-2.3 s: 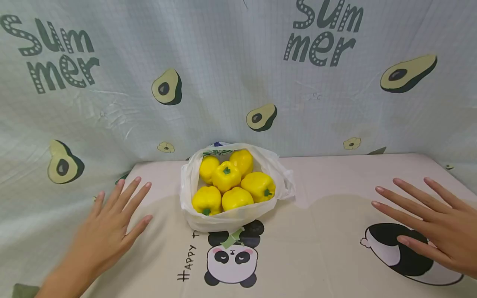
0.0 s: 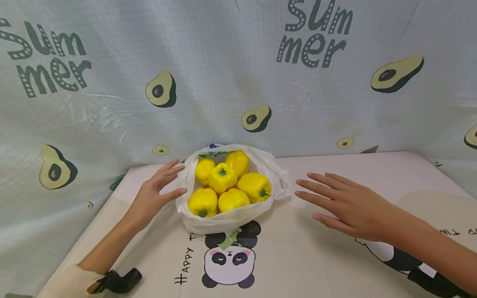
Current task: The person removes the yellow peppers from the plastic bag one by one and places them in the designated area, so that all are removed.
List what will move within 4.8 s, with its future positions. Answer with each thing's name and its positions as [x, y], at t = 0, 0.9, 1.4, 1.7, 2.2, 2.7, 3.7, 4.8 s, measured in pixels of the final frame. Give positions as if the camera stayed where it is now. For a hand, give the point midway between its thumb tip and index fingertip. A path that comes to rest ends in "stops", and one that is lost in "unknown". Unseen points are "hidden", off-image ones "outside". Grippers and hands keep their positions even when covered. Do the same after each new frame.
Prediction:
yellow bell pepper: [222, 178] [222, 178] [222, 178] [222, 178] [222, 178] [222, 177] [224, 172] [261, 156]
left hand: [182, 177] [188, 179] [192, 184] [190, 187] stops
right hand: [302, 207] [276, 188] [262, 179] [248, 173] [229, 172] [220, 173] [220, 168] [260, 146]

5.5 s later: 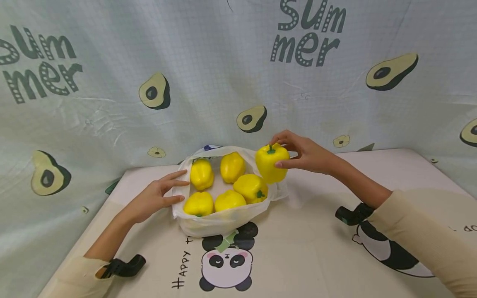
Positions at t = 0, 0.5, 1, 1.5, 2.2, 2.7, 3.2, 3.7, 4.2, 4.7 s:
yellow bell pepper: [272, 163] [280, 163] [289, 162] [293, 163] [304, 164] [311, 164] [314, 164] [318, 163] stops
right hand: [270, 156] [282, 157] [284, 153] [286, 158] [297, 159] [303, 158] [306, 158] [309, 157] stops

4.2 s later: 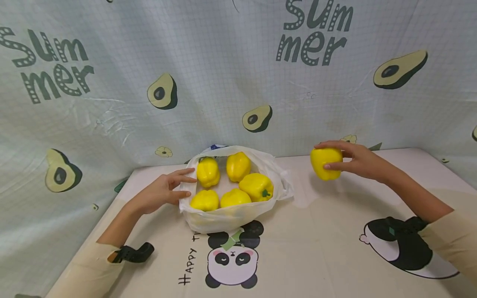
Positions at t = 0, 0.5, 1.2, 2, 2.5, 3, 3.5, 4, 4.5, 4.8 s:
yellow bell pepper: [326, 162] [325, 164] [325, 164] [322, 165] [318, 168] stops
right hand: [317, 157] [317, 157] [316, 158] [313, 158] [310, 160] [308, 160] [309, 159] [310, 157] [307, 148] [295, 148]

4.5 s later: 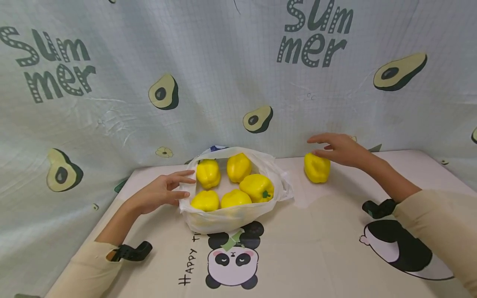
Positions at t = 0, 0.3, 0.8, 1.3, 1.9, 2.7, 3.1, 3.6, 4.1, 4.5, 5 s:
right hand: [307, 148] [295, 149] [269, 153] [241, 157] [220, 166] [209, 164] [208, 166] [208, 165] [208, 166] [208, 170] [205, 173]

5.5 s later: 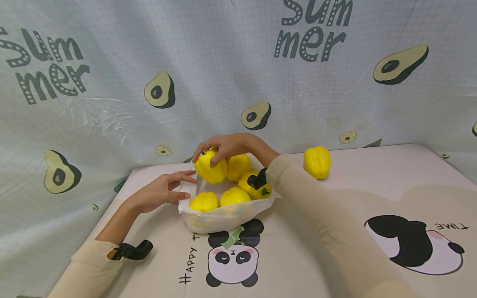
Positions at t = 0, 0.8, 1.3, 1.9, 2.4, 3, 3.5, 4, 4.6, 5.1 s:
yellow bell pepper: [211, 166] [220, 156] [241, 157] [266, 160] [274, 162] [280, 161] [284, 161] [289, 161] [294, 160] [303, 157]
right hand: [199, 165] [212, 157] [231, 156] [255, 157] [263, 159] [269, 157] [275, 156] [280, 155] [284, 153] [294, 151]

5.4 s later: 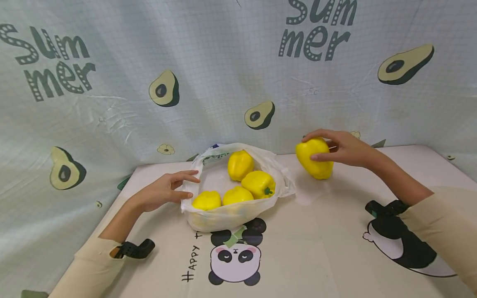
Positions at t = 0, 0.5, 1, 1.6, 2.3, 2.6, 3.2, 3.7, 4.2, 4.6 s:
yellow bell pepper: [314, 156] [323, 155] [331, 153] [339, 151] [345, 152] [347, 151] [350, 154] [352, 155] [351, 157] [350, 158]
right hand: [304, 150] [314, 148] [322, 147] [330, 145] [336, 144] [339, 142] [342, 144] [343, 143] [343, 145] [342, 147]

